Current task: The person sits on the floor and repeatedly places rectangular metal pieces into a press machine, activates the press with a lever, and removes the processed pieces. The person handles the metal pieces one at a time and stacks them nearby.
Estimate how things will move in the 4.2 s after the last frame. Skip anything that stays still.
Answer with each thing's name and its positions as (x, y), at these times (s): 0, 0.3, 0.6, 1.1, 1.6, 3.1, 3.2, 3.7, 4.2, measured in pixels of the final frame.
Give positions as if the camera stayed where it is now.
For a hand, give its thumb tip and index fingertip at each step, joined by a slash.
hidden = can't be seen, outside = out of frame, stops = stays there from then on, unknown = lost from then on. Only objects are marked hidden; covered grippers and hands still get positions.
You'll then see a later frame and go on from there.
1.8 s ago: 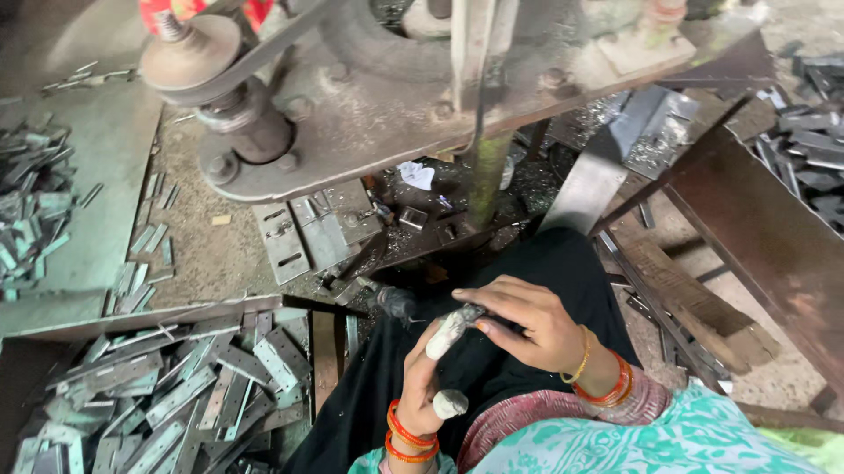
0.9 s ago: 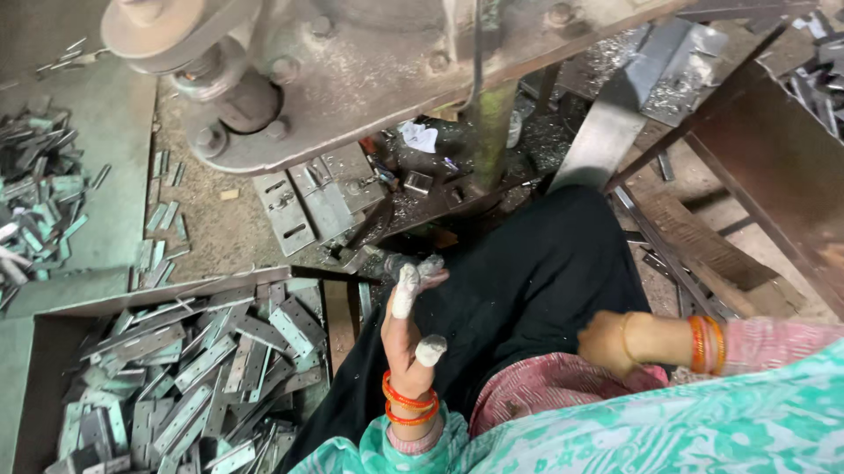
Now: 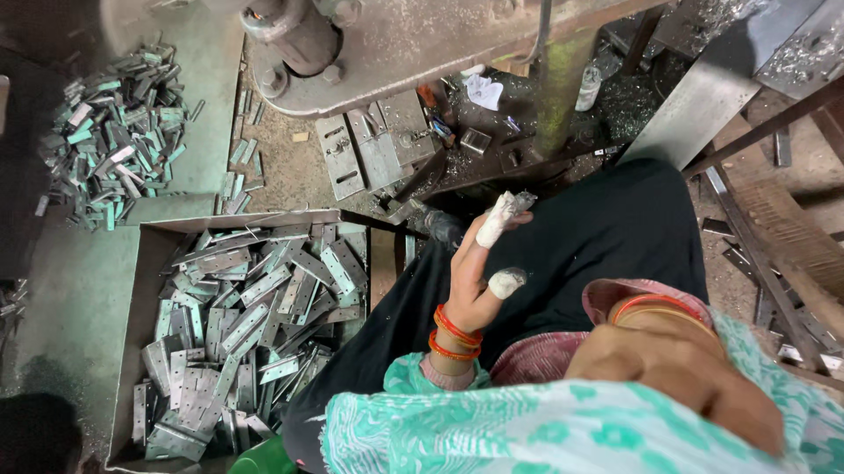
left hand: (519, 277)/(506, 205) (519, 273)/(507, 205) (509, 259)/(498, 191) (216, 213)/(181, 166) (184, 231)/(194, 199) (318, 225)/(300, 216) (321, 227)/(303, 219) (318, 221)/(301, 211) (312, 225)/(286, 211)
right hand: outside (750, 473)/outside (635, 448)/(638, 444) (491, 258)/(474, 253) (414, 225)/(393, 201) (392, 197)/(377, 168) (389, 170)/(384, 152) (432, 187)/(436, 182) (405, 194)/(402, 177)

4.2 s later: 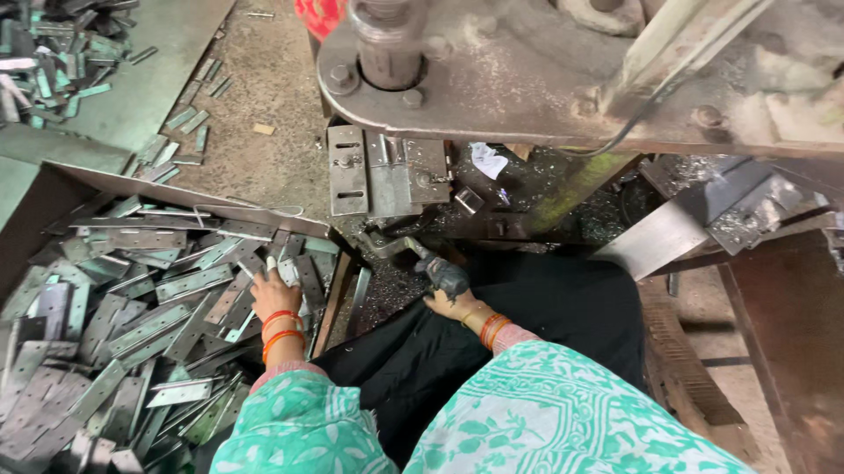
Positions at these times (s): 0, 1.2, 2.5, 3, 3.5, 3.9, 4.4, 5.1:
press lever with black grip: (444, 274) (433, 271) (435, 268) (429, 267) (423, 266) (449, 272) stops
steel hinge with holes: (256, 267) (263, 275) (268, 285) (267, 282) (291, 273) (397, 299) (498, 368) (578, 433)
left hand: (296, 286)/(270, 262) (285, 296)/(255, 285) (278, 302)/(256, 289) (274, 300)/(239, 293) (272, 267)/(239, 235) (366, 283)/(353, 224) (484, 323)/(468, 284) (575, 409)/(549, 355)
right hand: (422, 290)/(423, 270) (433, 294)/(426, 280) (437, 294)/(431, 283) (436, 294)/(430, 283) (437, 298)/(429, 280) (416, 341)/(417, 290) (514, 404)/(499, 357) outside/(573, 438)

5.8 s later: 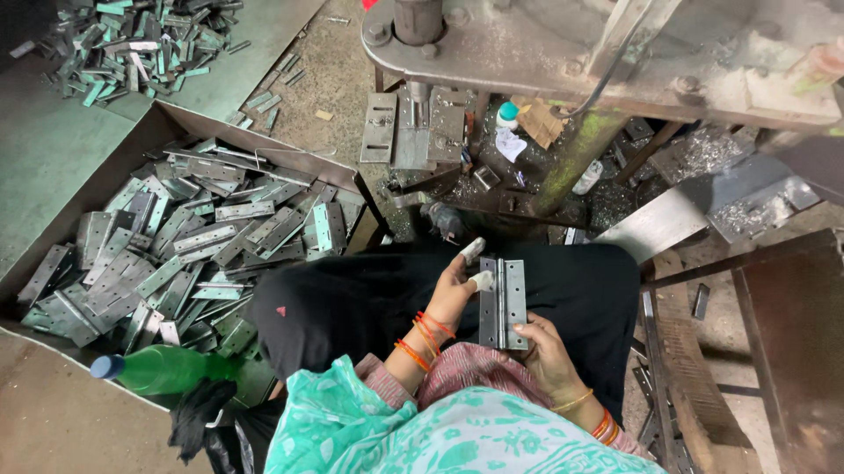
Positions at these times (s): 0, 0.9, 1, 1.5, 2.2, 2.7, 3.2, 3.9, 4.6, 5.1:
steel hinge with holes: (502, 303) (513, 265) (515, 260) (535, 249) (440, 187) (408, 123) (403, 106) stops
left hand: (486, 279)/(483, 246) (487, 276)/(479, 249) (490, 273)/(484, 246) (511, 257)/(509, 232) (425, 212)/(410, 186) (403, 143)/(397, 124) (399, 148)/(395, 141) (404, 144)/(396, 142) (394, 134)/(394, 129) (390, 135)/(393, 129)
right hand: (520, 326)/(499, 321) (521, 289)/(511, 280) (522, 283)/(513, 275) (540, 271)/(532, 263) (456, 211)/(446, 197) (432, 195)/(424, 165) (410, 186)/(418, 162) (421, 225)/(423, 189) (410, 208)/(415, 180) (416, 232)/(418, 213)

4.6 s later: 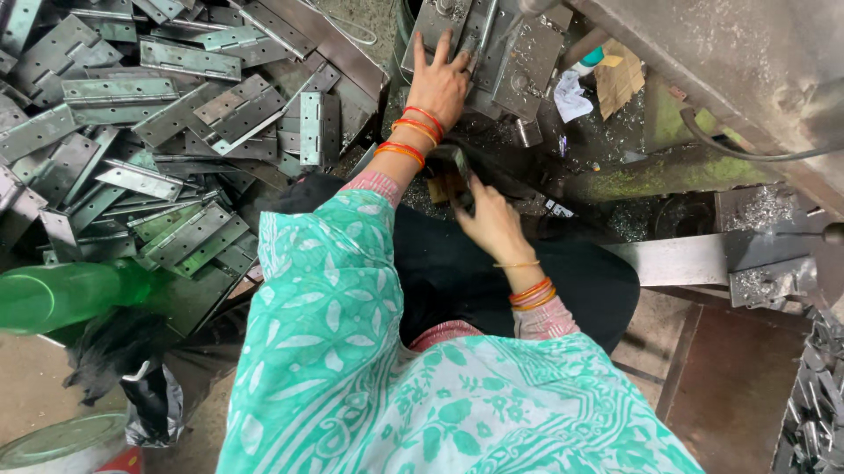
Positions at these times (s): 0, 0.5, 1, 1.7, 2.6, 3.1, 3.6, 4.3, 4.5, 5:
press lever with black grip: (470, 195) (460, 215) (459, 217) (458, 215) (460, 194) (470, 191) (476, 214) (461, 186) (452, 218) (461, 200)
steel hinge with holes: (483, 46) (485, 39) (496, 21) (492, 17) (467, 83) (469, 91) (504, 86) (471, 62) (474, 55) (479, 38)
left hand: (463, 83)/(463, 70) (458, 83)/(462, 71) (477, 56)/(482, 41) (485, 37)/(486, 7) (442, 134)/(449, 108) (432, 106)/(434, 88) (444, 79)/(439, 59) (457, 114)/(461, 65) (458, 109)/(462, 64) (469, 81)/(467, 49)
right hand: (456, 208)/(473, 170) (445, 226)/(454, 201) (448, 222)/(455, 194) (449, 222)/(457, 195) (451, 208)/(460, 184) (457, 187)/(473, 161) (525, 120)/(543, 112) (452, 207)/(462, 172) (438, 229)/(445, 202) (450, 217)/(459, 191)

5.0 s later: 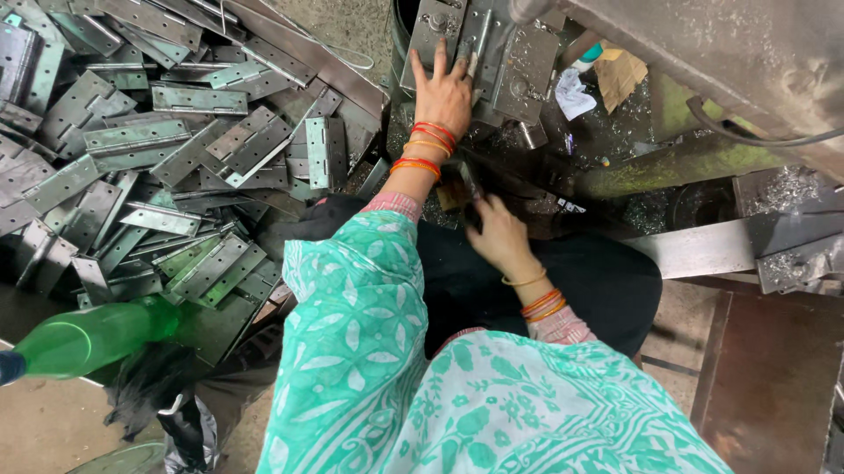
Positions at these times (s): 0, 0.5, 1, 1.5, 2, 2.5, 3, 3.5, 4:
press lever with black grip: (476, 208) (483, 195) (478, 217) (471, 226) (487, 199) (490, 201) stops
steel hinge with holes: (481, 49) (489, 37) (487, 40) (492, 13) stops
steel hinge with holes: (326, 153) (326, 153) (326, 153) (326, 153) (326, 153) (316, 125) (281, 75) (420, 46) (483, 68)
left hand: (474, 91)/(470, 60) (477, 73)/(476, 56) (483, 93)/(473, 73) (488, 58)/(477, 33) (396, 84)/(374, 90) (315, 114)/(309, 109) (305, 92)/(275, 77) (436, 65)/(403, 35) (480, 127)/(461, 94)
right hand: (467, 226)/(473, 199) (479, 211)/(484, 184) (470, 232)/(477, 202) (462, 237)/(468, 208) (480, 203)/(485, 179) (481, 206)/(486, 180) stops

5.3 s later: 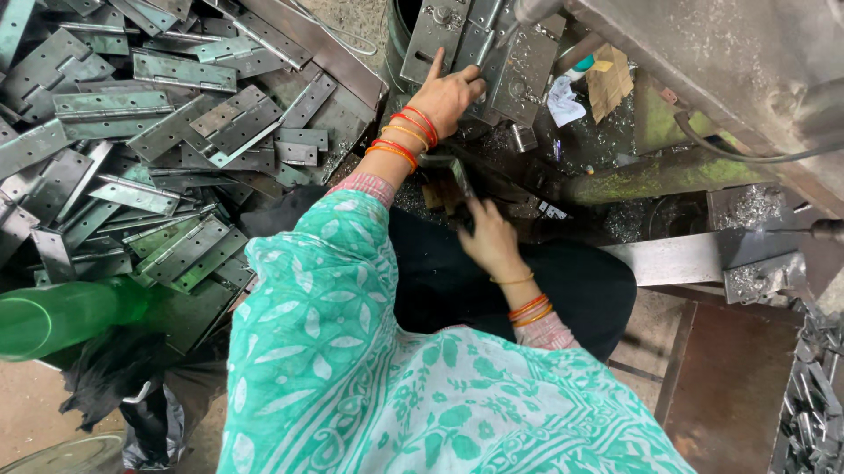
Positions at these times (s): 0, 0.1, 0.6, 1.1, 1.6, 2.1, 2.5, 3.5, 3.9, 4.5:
press lever with black grip: (471, 215) (460, 227) (474, 199) (475, 207) (468, 225) (468, 224) (461, 232) (478, 207) (462, 234) (473, 219)
steel hinge with holes: (484, 55) (483, 53) (487, 43) (485, 54) (484, 61) (487, 58) (488, 55) (495, 48) (495, 47) (500, 43)
left hand: (446, 110)/(478, 87) (449, 110)/(481, 90) (476, 84)/(466, 73) (471, 95)/(463, 84) (474, 93)/(467, 80) (474, 100)/(467, 91) (471, 99)/(465, 89) (480, 92)/(473, 80) (478, 96)/(473, 79) (484, 70)/(479, 48)
right hand: (458, 229)/(466, 199) (447, 237)/(454, 207) (468, 216)/(473, 189) (468, 219)/(472, 195) (463, 238)/(467, 210) (457, 236)/(459, 209) (453, 240)/(455, 216) (469, 221)/(476, 196) (451, 242)/(456, 217) (464, 231)/(471, 205)

